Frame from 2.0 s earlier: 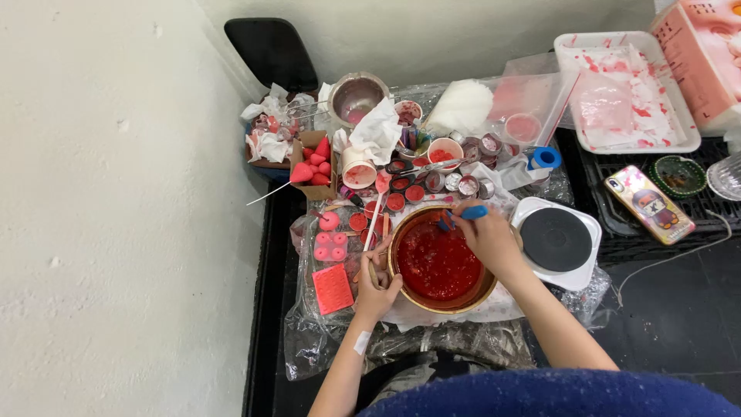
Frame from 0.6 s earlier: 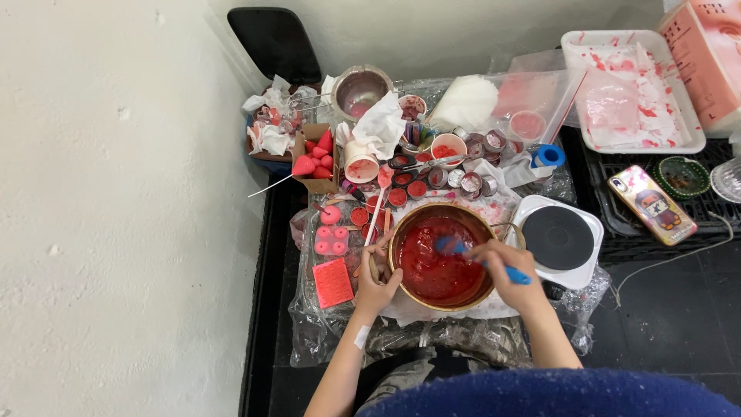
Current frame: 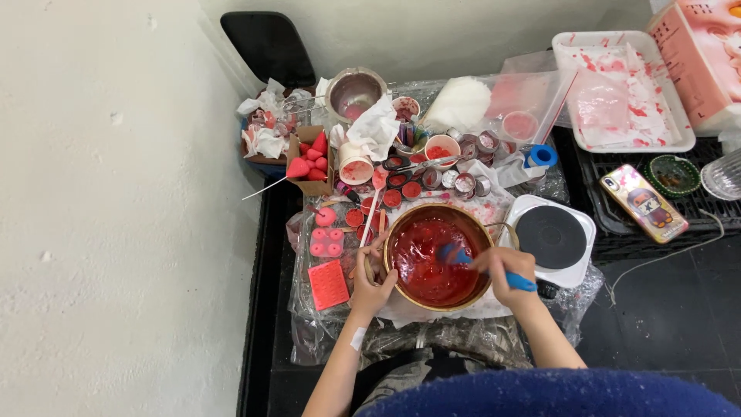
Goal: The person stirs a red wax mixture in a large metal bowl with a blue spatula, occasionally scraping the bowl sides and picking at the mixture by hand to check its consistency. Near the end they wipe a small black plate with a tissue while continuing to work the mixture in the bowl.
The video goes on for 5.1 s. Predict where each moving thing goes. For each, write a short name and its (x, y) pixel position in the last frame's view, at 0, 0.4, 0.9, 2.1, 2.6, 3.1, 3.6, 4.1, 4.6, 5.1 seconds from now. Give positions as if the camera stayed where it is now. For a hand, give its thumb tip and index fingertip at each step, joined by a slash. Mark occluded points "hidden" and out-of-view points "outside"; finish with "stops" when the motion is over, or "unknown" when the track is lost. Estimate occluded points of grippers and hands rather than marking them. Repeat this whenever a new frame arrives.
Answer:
blue spatula: (487, 268) (467, 269) (485, 262) (479, 271) (456, 274) (482, 263) (464, 270) (500, 255) (475, 263) (493, 245)
right hand: (491, 253)/(481, 266) (457, 268)/(454, 268) (487, 243)/(473, 258) (482, 257)/(477, 276) (446, 278)/(447, 277) (481, 243)/(472, 260) (452, 264)/(448, 271) (501, 233)/(486, 250) (466, 258)/(462, 264) (482, 238)/(477, 242)

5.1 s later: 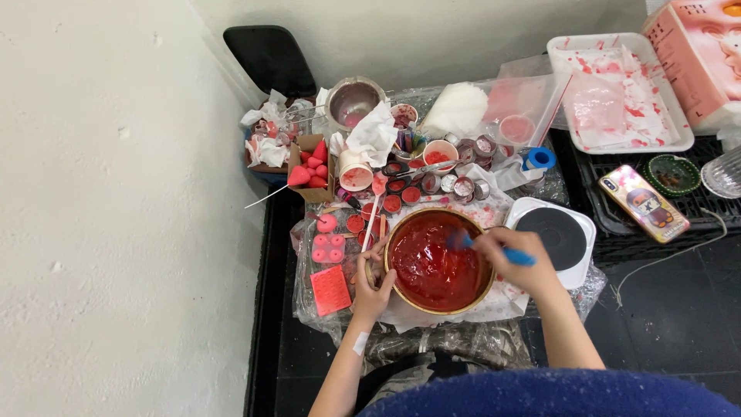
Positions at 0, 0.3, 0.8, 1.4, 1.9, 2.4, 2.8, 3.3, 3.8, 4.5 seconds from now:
blue spatula: (492, 249) (494, 250) (476, 269) (484, 264) (491, 251) (471, 274) (484, 269) (468, 262) (494, 258) (495, 252)
right hand: (481, 242)/(476, 246) (483, 240)/(477, 247) (467, 259)/(467, 272) (472, 257)/(477, 267) (480, 239)/(474, 243) (463, 259)/(462, 276) (479, 249)/(477, 270) (454, 262)/(462, 267) (493, 232)/(488, 259) (489, 232)/(480, 247)

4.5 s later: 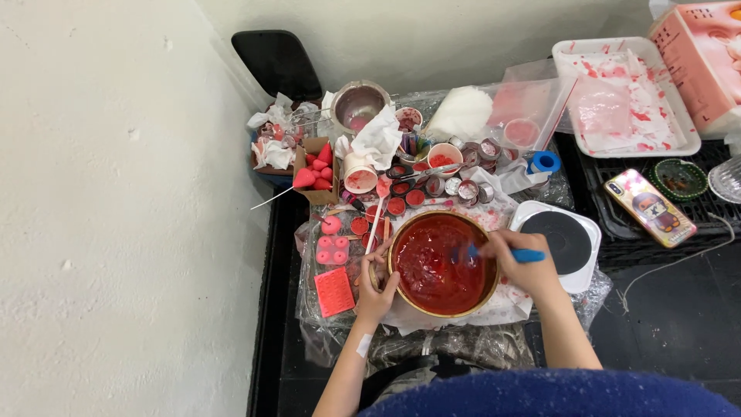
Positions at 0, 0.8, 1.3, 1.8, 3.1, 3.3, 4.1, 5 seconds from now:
blue spatula: (498, 254) (481, 263) (499, 248) (482, 267) (473, 272) (479, 252) (485, 264) (467, 265)
right hand: (492, 233)/(484, 249) (468, 254)/(467, 266) (491, 231)/(485, 244) (474, 244)/(479, 270) (465, 247)/(468, 272) (468, 245)/(466, 252) (475, 245)/(478, 268) (454, 257)/(454, 273)

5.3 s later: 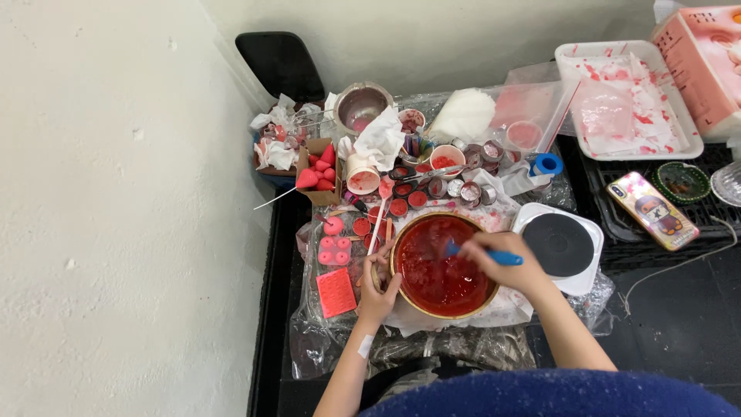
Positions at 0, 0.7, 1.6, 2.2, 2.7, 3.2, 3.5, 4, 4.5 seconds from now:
blue spatula: (480, 254) (479, 260) (473, 260) (504, 246) (492, 236) (472, 224) (440, 225) (485, 247) (482, 265)
right hand: (466, 246)/(469, 254) (467, 243)/(465, 264) (460, 244)/(459, 264) (500, 235)/(502, 241) (488, 236)/(490, 233) (470, 226)/(470, 221) (437, 229)/(434, 223) (486, 247)/(481, 245) (479, 261)/(475, 274)

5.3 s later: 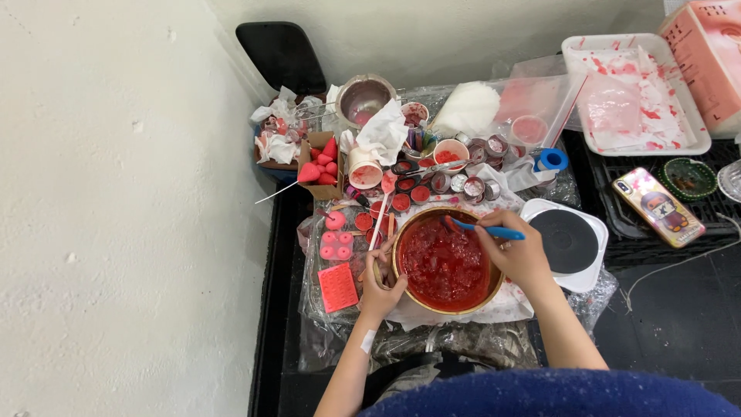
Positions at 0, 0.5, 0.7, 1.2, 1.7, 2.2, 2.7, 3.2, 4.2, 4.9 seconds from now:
blue spatula: (484, 229) (437, 228) (430, 235) (450, 232) (448, 255) (446, 250) (457, 257) (450, 253) (487, 227) (480, 268)
right hand: (478, 230)/(485, 223) (433, 230)/(436, 224) (427, 239)/(428, 233) (448, 230)/(446, 228) (447, 256)/(447, 255) (444, 256)/(442, 252) (455, 257)/(453, 260) (443, 254)/(445, 256) (491, 237)/(485, 229) (473, 270)/(474, 272)

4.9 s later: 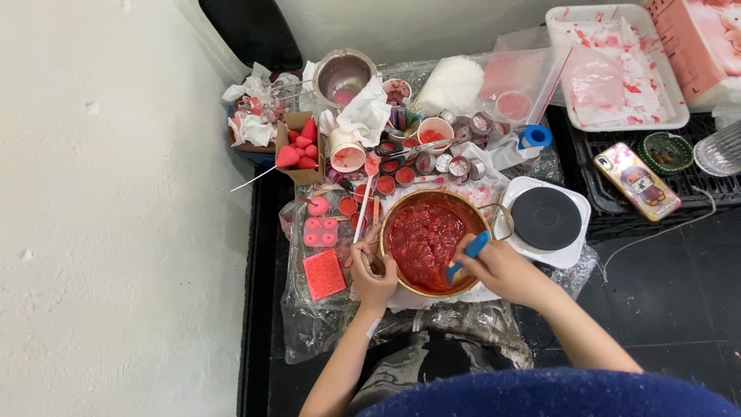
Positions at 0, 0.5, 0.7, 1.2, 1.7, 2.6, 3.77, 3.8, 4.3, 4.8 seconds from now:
blue spatula: (467, 256) (471, 242) (479, 262) (473, 249) (482, 263) (462, 247) (480, 239) (473, 247) (486, 237) (490, 220)
left hand: (387, 254)/(370, 255) (385, 255)/(370, 254) (385, 255)/(371, 255) (385, 258)/(370, 260) (383, 256)/(368, 257) (383, 256)/(369, 257) (382, 260)/(369, 259) (382, 260)/(369, 259) (387, 260)/(367, 258) (395, 268)/(370, 257)
right hand: (459, 259)/(460, 260) (481, 240)/(471, 243) (489, 243)/(480, 260) (477, 252)/(478, 246) (493, 254)/(486, 270) (461, 246)/(455, 249) (481, 236)/(474, 248) (474, 242)/(466, 248) (487, 236)/(487, 240) (484, 220)/(489, 214)

